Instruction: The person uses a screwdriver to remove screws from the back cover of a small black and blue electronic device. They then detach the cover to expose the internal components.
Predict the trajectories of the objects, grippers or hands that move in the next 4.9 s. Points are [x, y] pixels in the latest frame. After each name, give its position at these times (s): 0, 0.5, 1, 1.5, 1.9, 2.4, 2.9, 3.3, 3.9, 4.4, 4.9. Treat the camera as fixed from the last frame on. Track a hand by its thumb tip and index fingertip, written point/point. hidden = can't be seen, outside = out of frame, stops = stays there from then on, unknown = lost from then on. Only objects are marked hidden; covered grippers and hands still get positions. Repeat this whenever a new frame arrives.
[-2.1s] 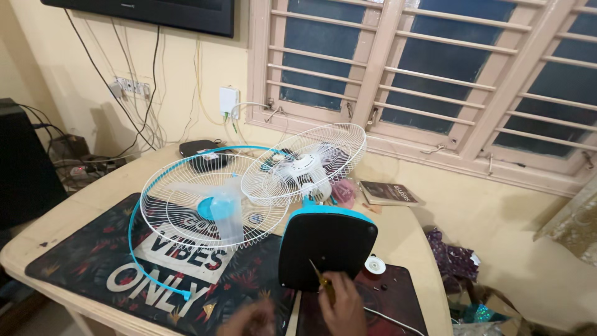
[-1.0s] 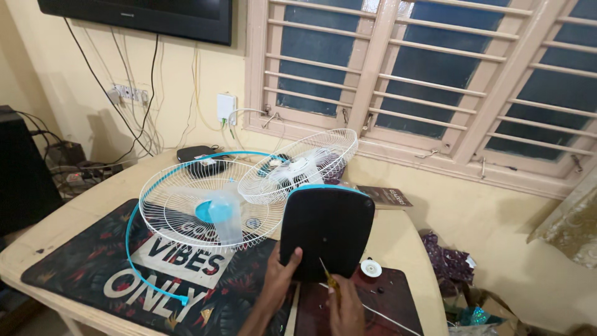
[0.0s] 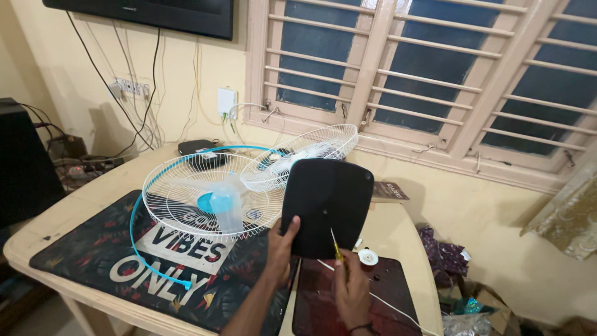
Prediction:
yellow-handled screwdriver: [339, 255] [322, 268] [309, 269] [298, 273] [298, 273] [298, 273] [299, 272] [301, 267] [299, 255] [308, 259] [309, 271]
left hand: [296, 219]/[299, 213] [290, 216]/[297, 211] [290, 215]/[301, 212] [288, 212]/[302, 210] [287, 212]/[301, 211] [286, 214]/[301, 215] [286, 214]/[301, 217] [289, 214]/[303, 216] stops
right hand: [340, 262]/[340, 252] [324, 273]/[325, 261] [309, 274]/[307, 263] [299, 275]/[293, 265] [299, 275]/[293, 265] [299, 277]/[292, 268] [301, 276]/[294, 266] [303, 270]/[295, 268] [310, 268]/[302, 248] [311, 271]/[311, 251] [308, 274]/[299, 268]

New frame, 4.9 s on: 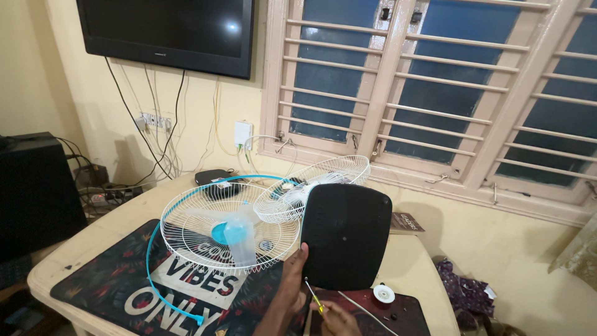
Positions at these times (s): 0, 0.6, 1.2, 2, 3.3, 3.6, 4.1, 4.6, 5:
table fan with black and blue base: [345, 228] [345, 227] [346, 229] [346, 227] [347, 227] [346, 228] [344, 225] [347, 215] [347, 212]
yellow-handled screwdriver: [322, 307] [320, 305] [321, 299] [326, 305] [323, 297] [324, 299] [329, 293] [332, 282] [324, 282]
left hand: [303, 245]/[318, 248] [304, 245]/[319, 248] [306, 247]/[320, 249] [306, 245]/[320, 248] [307, 245]/[320, 243] [306, 246]/[318, 243] [304, 244]/[317, 240] [307, 229]/[321, 229] [305, 227]/[323, 231]
right hand: [321, 310]/[312, 304] [325, 310]/[314, 306] [326, 304]/[323, 293] [329, 308]/[319, 302] [327, 302]/[319, 300] [328, 302]/[320, 297] [332, 295]/[324, 292] [334, 284]/[329, 277] [330, 289]/[324, 279]

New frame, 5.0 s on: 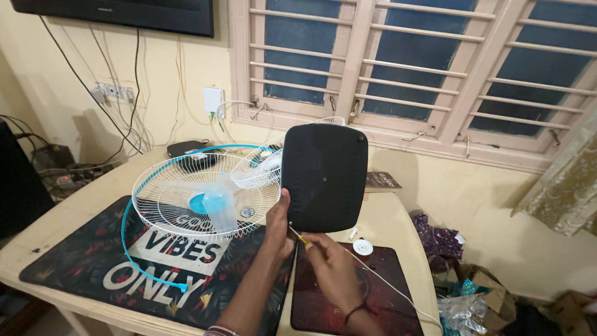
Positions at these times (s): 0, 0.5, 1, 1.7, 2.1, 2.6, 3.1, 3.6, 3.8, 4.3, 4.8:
yellow-handled screwdriver: [304, 241] [305, 239] [306, 241] [305, 244] [309, 245] [309, 240] [302, 241] [309, 255] [307, 255] [306, 253] [304, 250]
right hand: [310, 247]/[304, 238] [310, 245]/[304, 239] [309, 246]/[303, 239] [308, 247]/[302, 239] [307, 246]/[303, 233] [314, 256]/[300, 234] [306, 257]/[301, 236] [314, 251]/[300, 252] [312, 252]/[297, 252] stops

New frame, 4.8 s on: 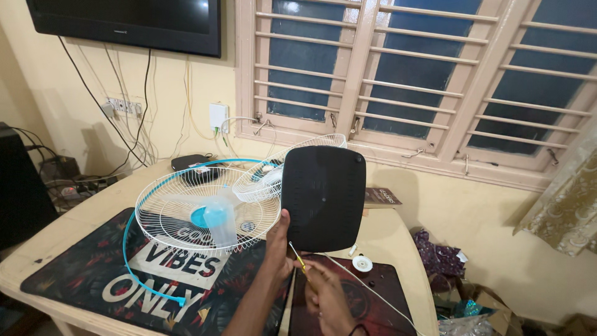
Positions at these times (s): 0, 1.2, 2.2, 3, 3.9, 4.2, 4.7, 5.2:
yellow-handled screwdriver: [304, 268] [289, 240] [297, 251] [296, 250] [267, 235] [267, 246] [310, 269] [328, 283]
right hand: [310, 268]/[296, 265] [310, 274]/[302, 249] [311, 270]/[297, 269] [311, 269]/[299, 268] [306, 268]/[304, 259] [304, 274]/[302, 253] [330, 287]/[332, 277] [340, 298]/[339, 289]

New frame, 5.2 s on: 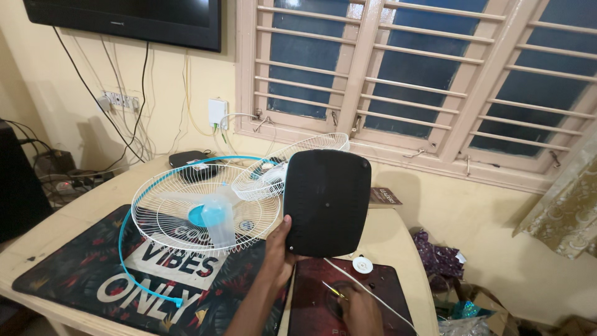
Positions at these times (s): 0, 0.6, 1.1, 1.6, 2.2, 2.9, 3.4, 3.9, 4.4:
table fan with black and blue base: [326, 196] [325, 199] [318, 209] [319, 211] [319, 209] stops
yellow-handled screwdriver: [339, 294] [342, 317] stops
left hand: [287, 218]/[302, 217] [284, 219]/[299, 216] [275, 233]/[293, 230] [277, 236]/[294, 234] [276, 234]/[295, 232] [281, 229]/[296, 229] stops
right hand: [340, 299]/[340, 290] [316, 306]/[314, 291] [295, 268]/[294, 267] [282, 267]/[291, 274] [283, 265]/[286, 265] [286, 257]/[297, 262] [285, 261]/[291, 263] [287, 268]/[282, 254] [279, 258]/[289, 262]

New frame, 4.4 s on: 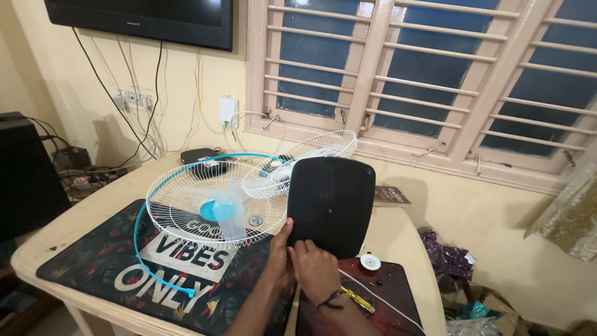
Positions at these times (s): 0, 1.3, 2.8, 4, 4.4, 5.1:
table fan with black and blue base: [330, 201] [317, 209] [310, 233] [309, 235] [308, 234] [316, 233]
yellow-handled screwdriver: [356, 298] [356, 298] [356, 298] [356, 298] [350, 286] [395, 258]
left hand: [288, 220]/[305, 221] [275, 226]/[291, 223] [266, 245]/[274, 242] [299, 214]/[286, 188] [303, 221]/[295, 198] [331, 218]/[324, 182]
right hand: [290, 249]/[299, 254] [351, 234]/[352, 235] [368, 252]/[364, 250] [346, 258]/[349, 258] [346, 280]/[349, 274] [369, 263]/[369, 259]

